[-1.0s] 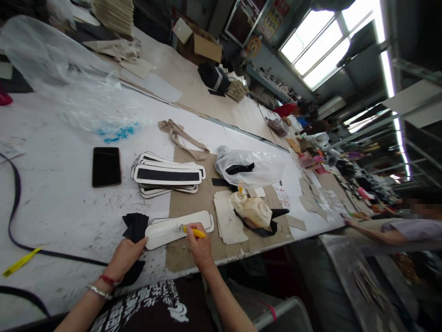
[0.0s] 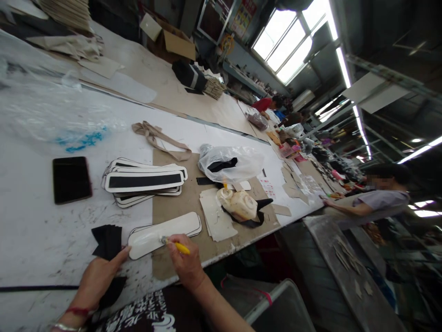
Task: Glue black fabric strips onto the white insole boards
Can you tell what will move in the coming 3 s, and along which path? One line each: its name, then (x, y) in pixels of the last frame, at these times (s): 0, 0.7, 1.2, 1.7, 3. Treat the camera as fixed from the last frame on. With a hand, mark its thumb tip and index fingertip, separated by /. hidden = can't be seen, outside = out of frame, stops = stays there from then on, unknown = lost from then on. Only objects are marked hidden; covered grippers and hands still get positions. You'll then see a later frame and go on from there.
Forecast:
yellow-handled glue brush: (176, 245) (204, 223) (198, 233) (183, 230) (153, 232)
black fabric strip: hidden hidden hidden (126, 234) (146, 242)
left hand: (131, 248)/(121, 271) (125, 262)/(126, 261) unknown
right hand: (174, 245)/(170, 245) (203, 218)/(198, 220) (190, 232)/(189, 231) (170, 229)/(167, 234) (145, 241)/(151, 239)

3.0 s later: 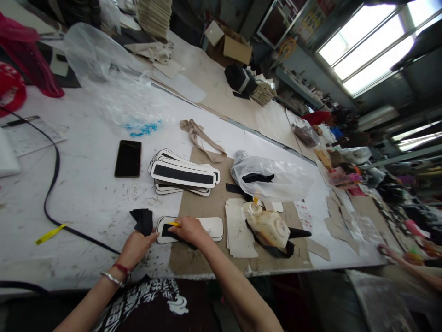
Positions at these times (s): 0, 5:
yellow-handled glue brush: (177, 224) (223, 186)
white insole board: (192, 230) (190, 165)
black fabric strip: (170, 231) (189, 166)
right hand: (169, 230)/(174, 230) (215, 170)/(219, 176)

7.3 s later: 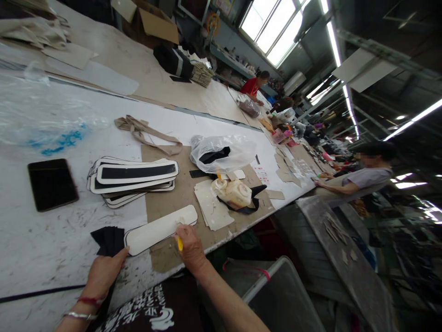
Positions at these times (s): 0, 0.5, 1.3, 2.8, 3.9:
yellow-handled glue brush: (180, 240) (154, 251) (143, 233) stops
bunch of black fabric strips: (109, 243) (106, 246) (100, 253) (111, 241) (112, 240)
black fabric strip: hidden hidden (120, 237) (138, 241) (138, 241)
right hand: (180, 234)/(177, 231) (149, 251)/(147, 249) (120, 245)/(127, 247) (140, 236)/(143, 234) (139, 235)/(142, 235)

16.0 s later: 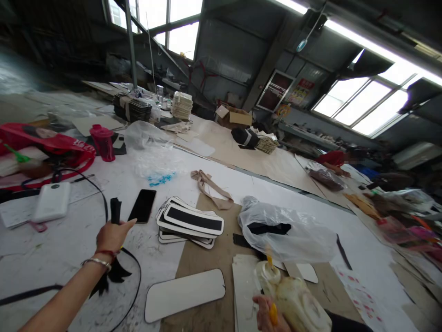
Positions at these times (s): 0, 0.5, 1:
bunch of black fabric strips: (113, 226) (125, 223) (133, 220)

